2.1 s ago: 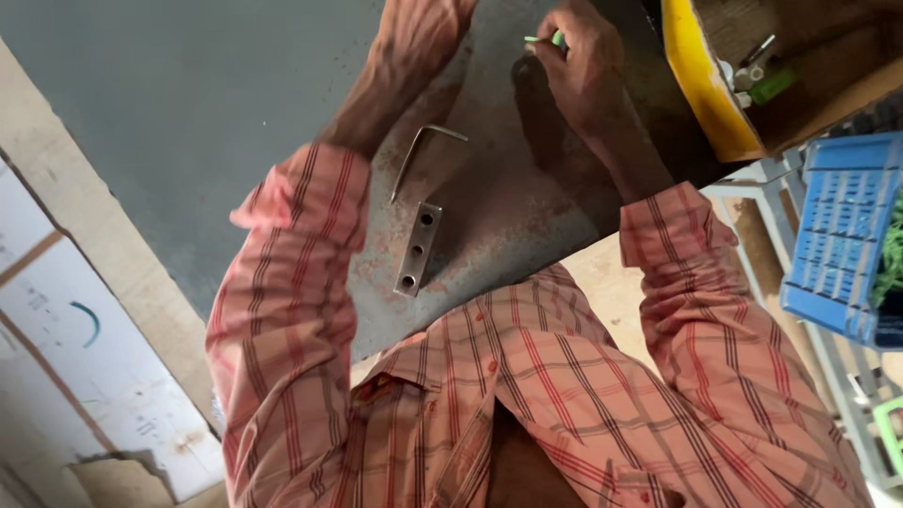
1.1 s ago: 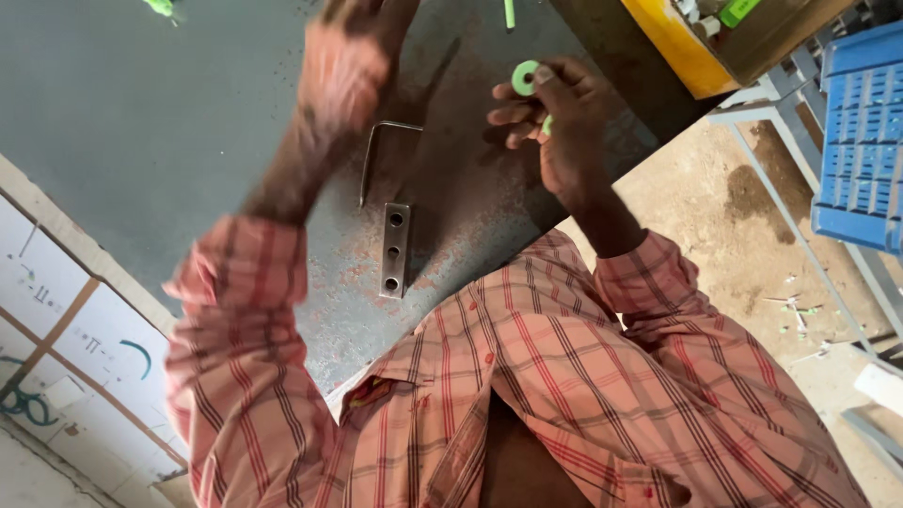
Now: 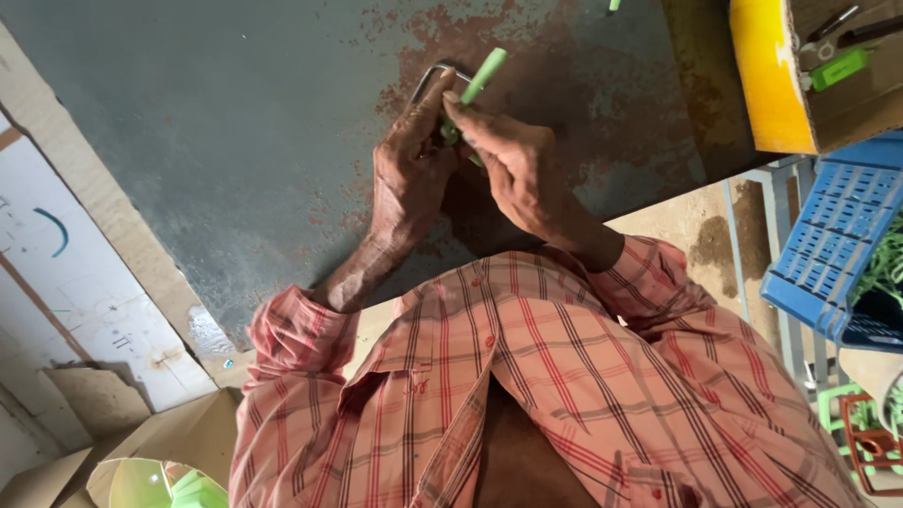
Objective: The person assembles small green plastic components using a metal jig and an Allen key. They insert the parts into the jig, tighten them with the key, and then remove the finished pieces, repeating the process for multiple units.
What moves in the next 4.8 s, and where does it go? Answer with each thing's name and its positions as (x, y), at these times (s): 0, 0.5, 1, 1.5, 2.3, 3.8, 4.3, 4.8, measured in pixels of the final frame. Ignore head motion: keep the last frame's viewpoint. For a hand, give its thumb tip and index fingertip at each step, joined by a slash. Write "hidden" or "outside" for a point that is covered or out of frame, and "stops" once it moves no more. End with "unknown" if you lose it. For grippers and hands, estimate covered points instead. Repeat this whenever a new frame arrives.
green L-shaped plastic bolt: (457, 113) (410, 132) (438, 140) (439, 162) (438, 169) hidden hidden hidden
green plastic washer: (451, 124) (410, 124) (429, 144) (437, 162) (435, 171) hidden hidden hidden
green plastic nut: hidden (553, 99) (536, 98) (509, 122) (503, 141) hidden hidden hidden
left hand: (466, 135)/(445, 79) (432, 143)/(401, 96) (437, 149)/(436, 136) (439, 171)/(449, 146) (437, 181)/(447, 158) unknown
right hand: (476, 130)/(451, 107) (576, 86)/(559, 66) (546, 113)/(541, 83) (508, 141)/(508, 108) (542, 126)/(503, 50) unknown

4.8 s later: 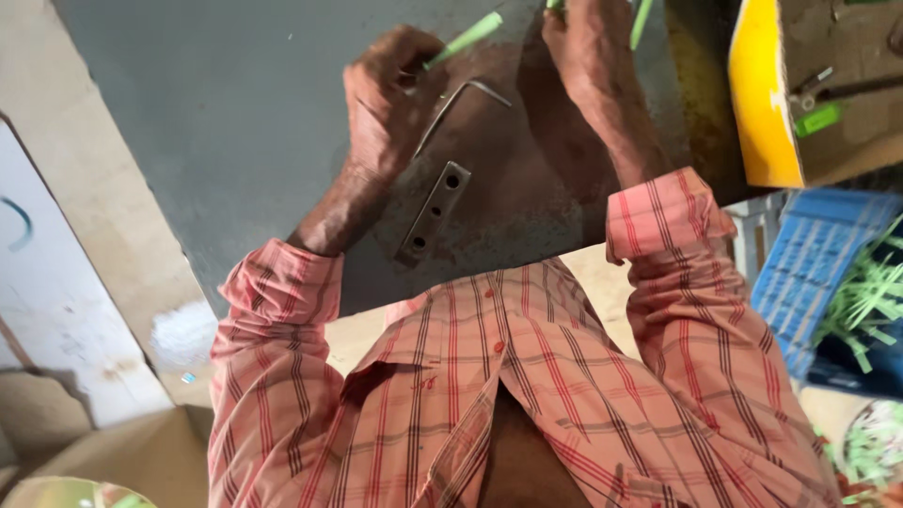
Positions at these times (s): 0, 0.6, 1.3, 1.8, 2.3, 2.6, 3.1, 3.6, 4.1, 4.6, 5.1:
green L-shaped plastic bolt: (430, 62) (456, 121) (443, 133) (390, 109) (399, 123) (426, 137) (439, 144) (437, 150) (440, 146) stops
green plastic washer: (555, 4) (495, 94) (435, 102) (393, 108) (396, 120) (422, 139) (437, 147) (436, 149) (439, 145) stops
green plastic nut: hidden hidden hidden hidden hidden (492, 104) (498, 109) (500, 132) (494, 128) (493, 134) (497, 118)
left hand: (444, 62)/(437, 50) (456, 133)/(452, 118) (456, 121)/(440, 87) (368, 71)/(397, 84) (409, 119)/(406, 109) (435, 147)/(434, 131) (444, 156)/(445, 135) (445, 151)/(440, 124) (447, 154)/(444, 116) (447, 151)/(438, 111) (451, 145)/(450, 115)
right hand: (547, 7)/outside (520, 90)/(506, 73) (487, 110)/(476, 103) unknown

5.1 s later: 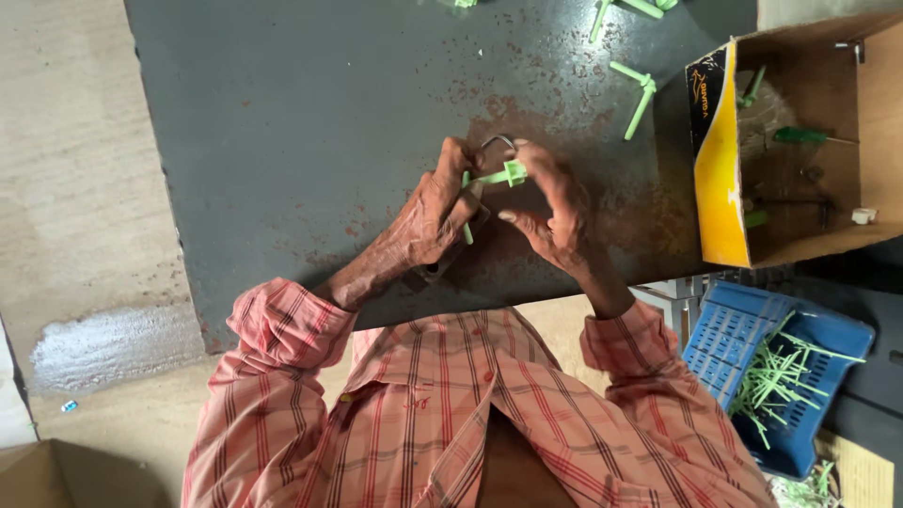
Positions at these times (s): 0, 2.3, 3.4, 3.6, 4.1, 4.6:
left hand: (476, 187)/(479, 163) (360, 233)/(342, 193) unknown
right hand: (509, 205)/(520, 170) (595, 174)/(608, 157) (567, 216)/(576, 202) (568, 213)/(576, 202) (577, 214)/(585, 203) (569, 211)/(574, 201)

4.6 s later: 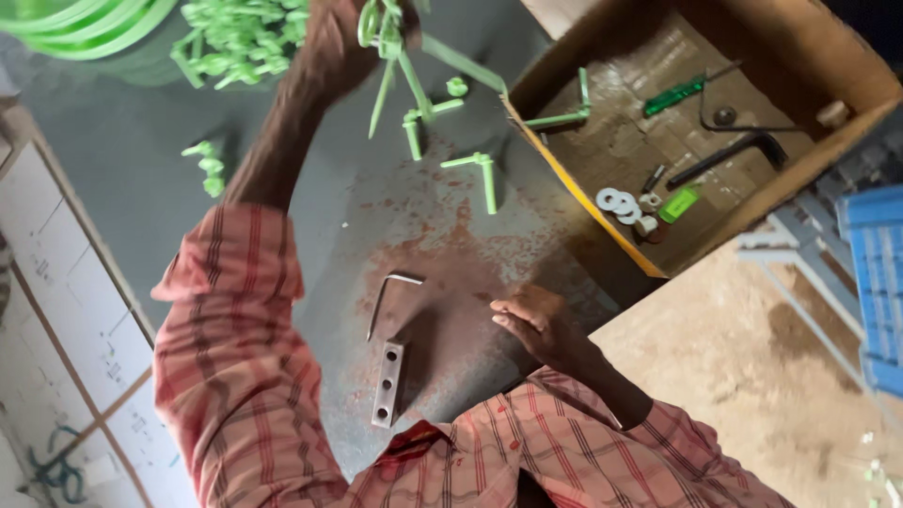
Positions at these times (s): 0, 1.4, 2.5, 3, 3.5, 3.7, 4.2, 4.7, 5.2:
green branched plastic sprue: hidden (254, 464) (260, 456) (315, 462) (270, 451) (270, 469) (264, 500) outside (276, 479)
green plastic washer: hidden (295, 332) hidden (375, 253) stops
green plastic nut with metal insert: hidden (290, 437) (273, 405) (345, 384) (461, 437) (480, 274) (459, 287) (423, 241) (423, 241)
green plastic nut with metal insert: hidden (250, 451) (248, 420) (293, 474) outside outside outside (358, 413) (390, 229)
green L-shaped plastic bolt: hidden outside (223, 493) (230, 456) hidden hidden hidden outside outside
right hand: (500, 316)/(500, 304) (445, 264)/(436, 241) (452, 227)/(445, 225) (344, 403)/(309, 413) (420, 426)/(444, 429) (470, 296)/(461, 288) (422, 324)/(402, 314) (392, 407)/(376, 407) (350, 425)/(322, 405)

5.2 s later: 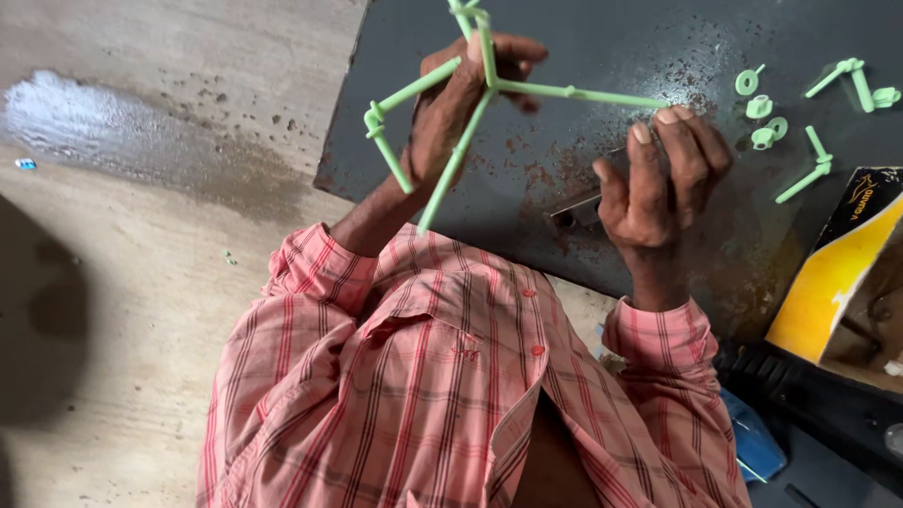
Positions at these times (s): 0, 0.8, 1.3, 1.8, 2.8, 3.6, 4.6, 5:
metal jig block with three holes: (578, 212) (578, 212) (578, 212) (578, 212) (578, 212) (587, 132) (530, 114) (548, 150)
green branched plastic sprue: (492, 85) (515, 191) (433, 46) (597, 56) (606, 354) hidden hidden hidden
green plastic nut with metal insert: (762, 138) (762, 138) (762, 138) (762, 138) (762, 138) hidden (701, 148) (584, 140)
green L-shaped plastic bolt: (374, 117) (519, 66) (684, 132) (756, 49) stops
left hand: (474, 50)/(537, 60) (566, 167)/(543, 188) (441, 94)/(418, 92) (623, 29)/(619, 26) (730, 182)/(734, 142) (562, 156)/(586, 76) (518, 59)/(558, 82) (547, 117)/(574, 124)
right hand: (614, 165)/(653, 126) (589, 100)/(537, 144) (710, 145)/(698, 143) (791, 177)/(785, 164) (599, 349)/(594, 341) (730, 265)/(752, 258) (710, 150)/(729, 124) (583, 139)/(610, 115)

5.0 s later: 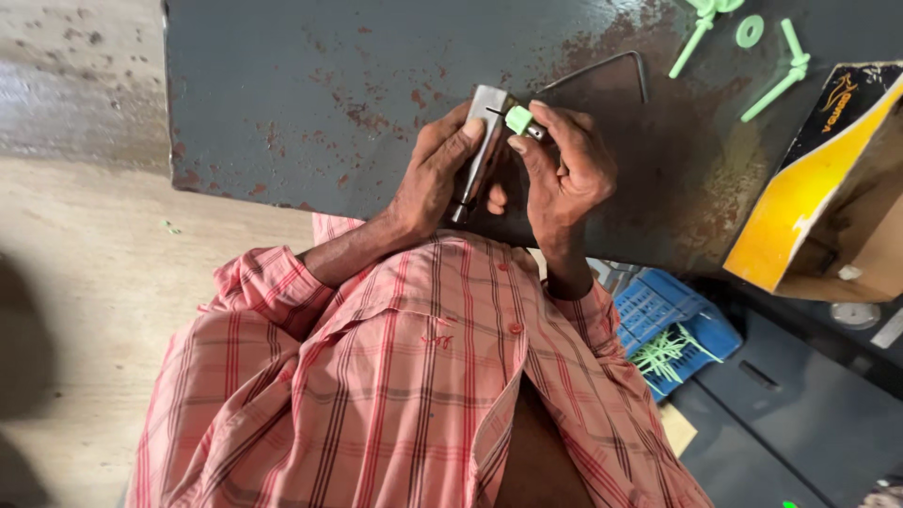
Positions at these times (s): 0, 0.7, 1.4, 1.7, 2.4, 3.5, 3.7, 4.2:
metal jig block with three holes: (478, 152) (478, 151) (446, 137) (437, 135) (435, 133) (464, 151) (485, 141) (509, 105)
Allen key: (628, 55) (628, 55) (618, 117) (531, 117) (482, 125) (506, 175) (518, 167) (568, 92)
green plastic nut with metal insert: (521, 121) (511, 119) (467, 86) (451, 81) (446, 77) (486, 107) (508, 126) (526, 120)
left hand: (474, 116)/(507, 112) (472, 115)/(503, 97) (437, 73)/(502, 111) (428, 69)/(486, 120) (417, 73)/(494, 110) (466, 100)/(495, 114) (489, 126)/(499, 99) (515, 131)/(488, 92)
right hand: (518, 129)/(545, 102) (493, 138)/(517, 95) (628, 88)/(632, 86) (551, 142)/(553, 119) (504, 144)/(512, 131) (528, 219)/(514, 174) (516, 195)/(519, 186) (575, 54)/(597, 50)

